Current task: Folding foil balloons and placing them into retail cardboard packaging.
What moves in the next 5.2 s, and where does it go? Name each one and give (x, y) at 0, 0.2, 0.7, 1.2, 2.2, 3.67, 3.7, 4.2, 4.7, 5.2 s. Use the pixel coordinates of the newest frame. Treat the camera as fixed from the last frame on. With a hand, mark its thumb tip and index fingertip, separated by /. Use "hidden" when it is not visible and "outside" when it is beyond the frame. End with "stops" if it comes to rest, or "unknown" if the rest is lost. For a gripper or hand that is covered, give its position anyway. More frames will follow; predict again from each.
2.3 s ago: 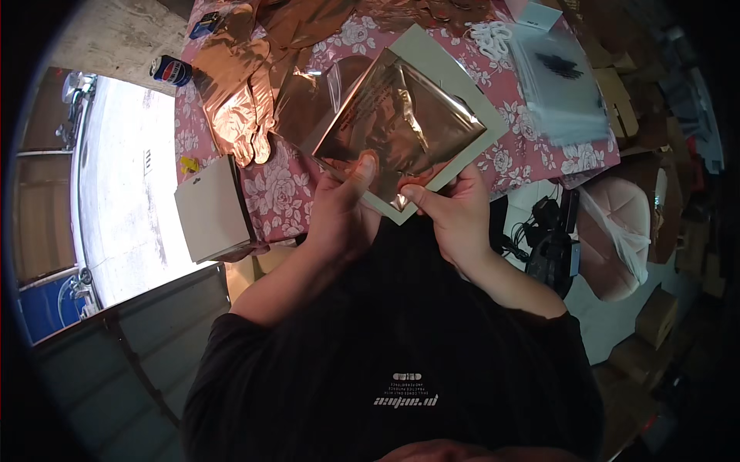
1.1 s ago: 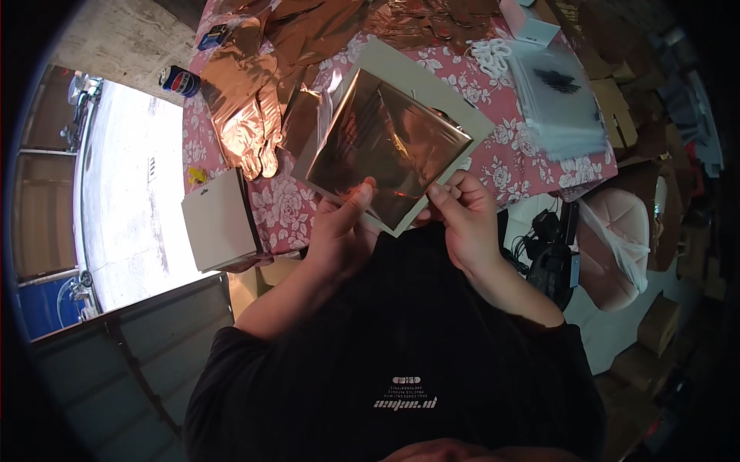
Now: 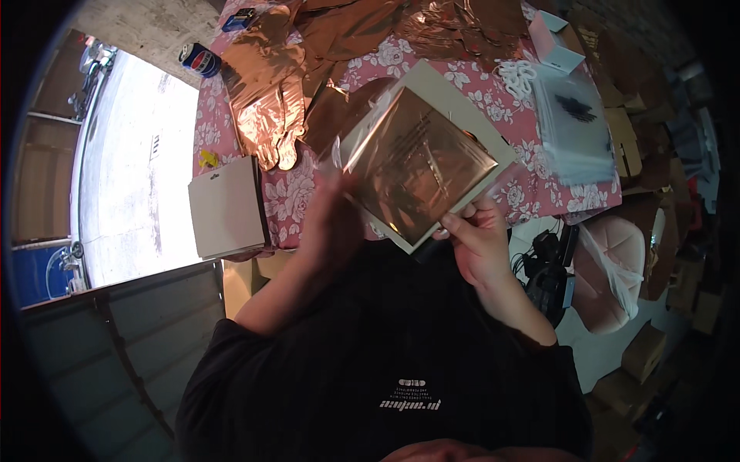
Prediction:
folded copper foil balloon with backing card in clear bag: (421, 158) (423, 177) (426, 188) (428, 189) (436, 189) (414, 203) stops
left hand: (341, 172)/(368, 155) (309, 129)/(332, 114) (371, 154)/(372, 162) (366, 164)/(368, 170) (356, 165)/(372, 163) (375, 203)/(373, 185) (376, 203)/(373, 186) (378, 206)/(371, 196) (381, 205)/(381, 198) (376, 201)/(380, 189)
right hand: (446, 216)/(454, 196) (456, 229)/(461, 202) (482, 215)/(475, 211) (486, 212)/(481, 208) (487, 212)/(482, 206) (460, 211)/(478, 201) (460, 212)/(475, 201) (461, 195)/(452, 187) (467, 189)/(459, 180) (465, 192)/(458, 197)

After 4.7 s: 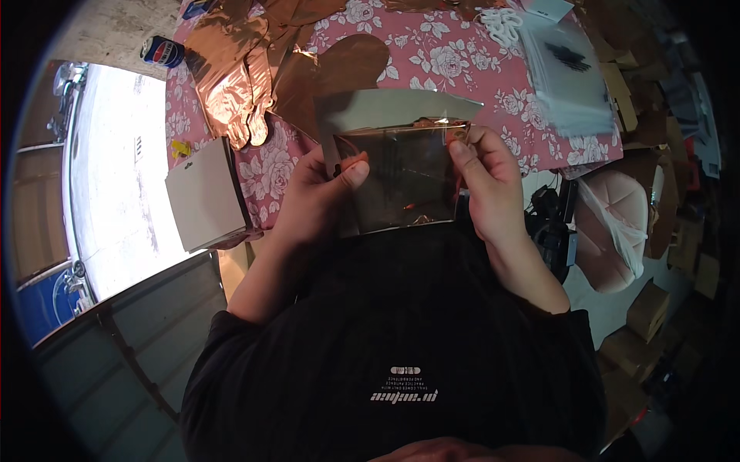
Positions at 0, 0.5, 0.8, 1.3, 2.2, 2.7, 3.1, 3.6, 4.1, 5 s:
folded copper foil balloon with backing card in clear bag: (397, 163) (394, 164) (393, 162) (392, 164) (417, 133) (413, 128) (404, 124) (367, 93) (356, 97) (367, 94)
left hand: (362, 170)/(361, 163) (355, 166)/(359, 153) (352, 161)/(357, 151) (351, 160)/(359, 148) (373, 178)/(371, 140) (376, 181)/(361, 135) (364, 167)/(350, 117) (355, 135)/(338, 88) (386, 162)/(383, 124) (392, 140)/(395, 114)
right hand: (456, 144)/(446, 134) (454, 148)/(447, 153) (461, 145)/(468, 143) (459, 159)/(463, 139) (459, 175)/(481, 153) (446, 186)/(478, 139) (468, 180)/(487, 150) outside outside (463, 142)/(460, 137)

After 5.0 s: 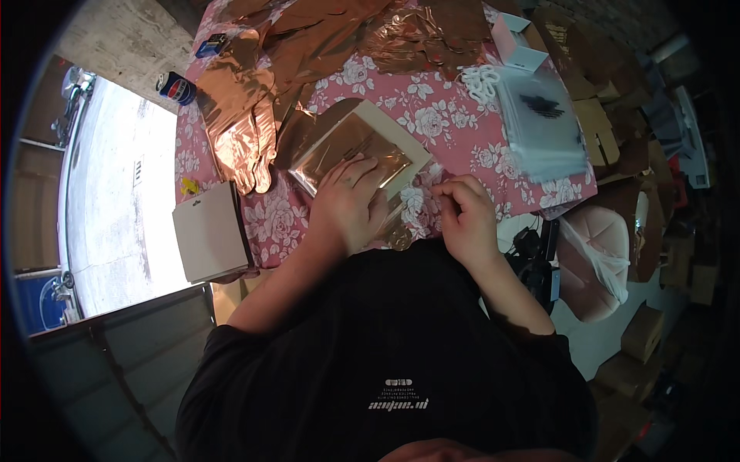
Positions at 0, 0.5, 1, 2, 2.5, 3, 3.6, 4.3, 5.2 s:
folded copper foil balloon with backing card in clear bag: (358, 154) (357, 162) (356, 162) (359, 162) (365, 160) (373, 182) (400, 194) (381, 235) (390, 224)
thin clear adhesive liner strip: hidden hidden hidden hidden hidden hidden (392, 110) hidden (371, 167)
right hand: (442, 195)/(439, 190) (438, 183)/(439, 177) (427, 179)/(432, 171) (430, 177)/(444, 174) (434, 179)/(440, 155) (430, 117)/(428, 110) (454, 151)/(447, 130) (405, 197)/(394, 162) (408, 191)/(402, 163)

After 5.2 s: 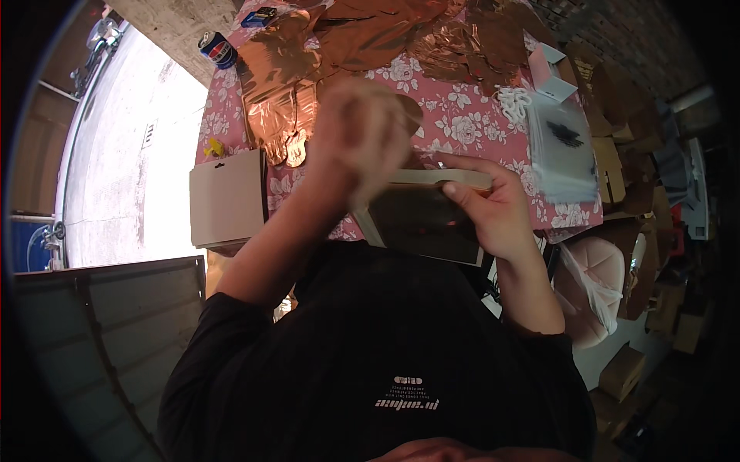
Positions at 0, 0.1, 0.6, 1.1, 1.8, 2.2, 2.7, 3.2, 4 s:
folded copper foil balloon with backing card in clear bag: (422, 215) (425, 212) (457, 199) (436, 208) (434, 214) (426, 231) (407, 254) (403, 265) (403, 265)
thin clear adhesive liner strip: (421, 155) (363, 116) hidden hidden hidden hidden hidden hidden hidden
left hand: (390, 124)/(388, 116) (331, 96)/(326, 90) (324, 268)/(328, 261) (325, 254)/(334, 236) (247, 230)/(271, 178) (353, 231)/(358, 174) (352, 208)/(369, 188) (339, 227)/(361, 224) (355, 240)/(366, 232)
right hand: (445, 187)/(442, 160) (466, 180)/(464, 155) (514, 173)/(512, 149) (495, 173)/(489, 146) (490, 181)/(485, 153) (480, 201)/(475, 171) (463, 225)/(457, 199) (461, 236)/(454, 228) (451, 237)/(450, 225)

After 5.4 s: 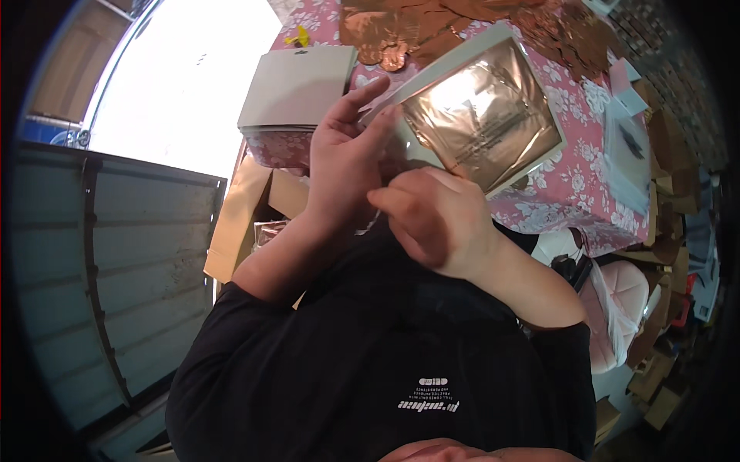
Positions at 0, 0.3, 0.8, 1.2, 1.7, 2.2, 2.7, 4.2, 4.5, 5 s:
folded copper foil balloon with backing card in clear bag: (474, 115) (268, 142) (249, 248) (266, 276) hidden hidden hidden hidden hidden hidden
large copper foil balloon: (467, 2) (467, 2) (467, 2) (467, 2) (467, 2) (467, 2) (467, 2) outside outside outside
left hand: (388, 110)/(383, 84) (190, 179)/(184, 155) (227, 270)/(225, 264) (236, 273)/(230, 276) (250, 136)/(237, 123) (441, 120)/(466, 98) (471, 35)/(478, 14) outside unknown
right hand: (395, 212)/(376, 194) (464, 256)/(456, 257) (494, 218)/(491, 208) (489, 225)/(489, 215) (497, 183)/(508, 155) (486, 190)/(483, 146) (493, 161)/(497, 120) (481, 26)/(482, 19) (478, 26)/(478, 18) outside

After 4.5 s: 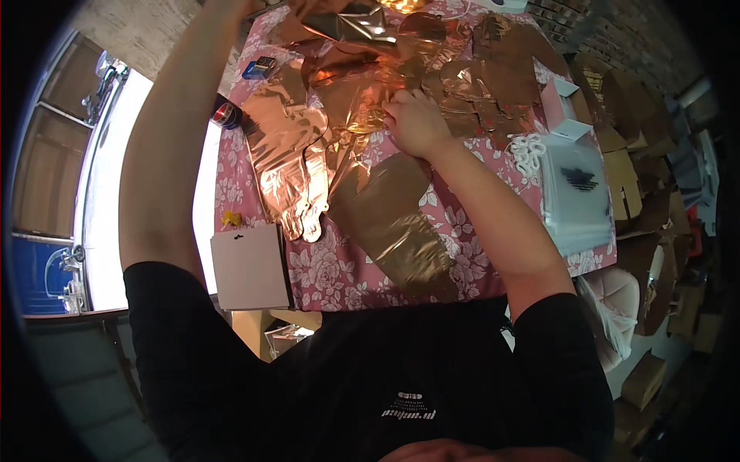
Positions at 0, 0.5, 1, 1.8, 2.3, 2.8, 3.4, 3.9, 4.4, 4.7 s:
large copper foil balloon: (353, 23) (312, 36) (361, 168) (385, 210) (403, 216) stops
small copper foil balloon: (468, 92) (468, 92) (468, 92) (468, 92) (468, 92) (480, 99) (484, 101) (498, 84) (494, 77) (506, 73)
left hand: outside outside (268, 40)/(265, 31) (379, 126)/(367, 121) (469, 97)/(476, 78) (470, 95)/(460, 89) (484, 102)/(485, 81) (491, 79)/(475, 85) (482, 78)/(469, 72) (504, 70)/(502, 54)
right hand: (388, 120)/(387, 108) (398, 61)/(438, 31) (429, 239)/(434, 235) (474, 245)/(491, 228) (466, 256)/(480, 228) (514, 162)/(522, 145) (502, 106)/(498, 93) (508, 102)/(514, 85) (503, 99)/(507, 94) (504, 96)/(513, 92)

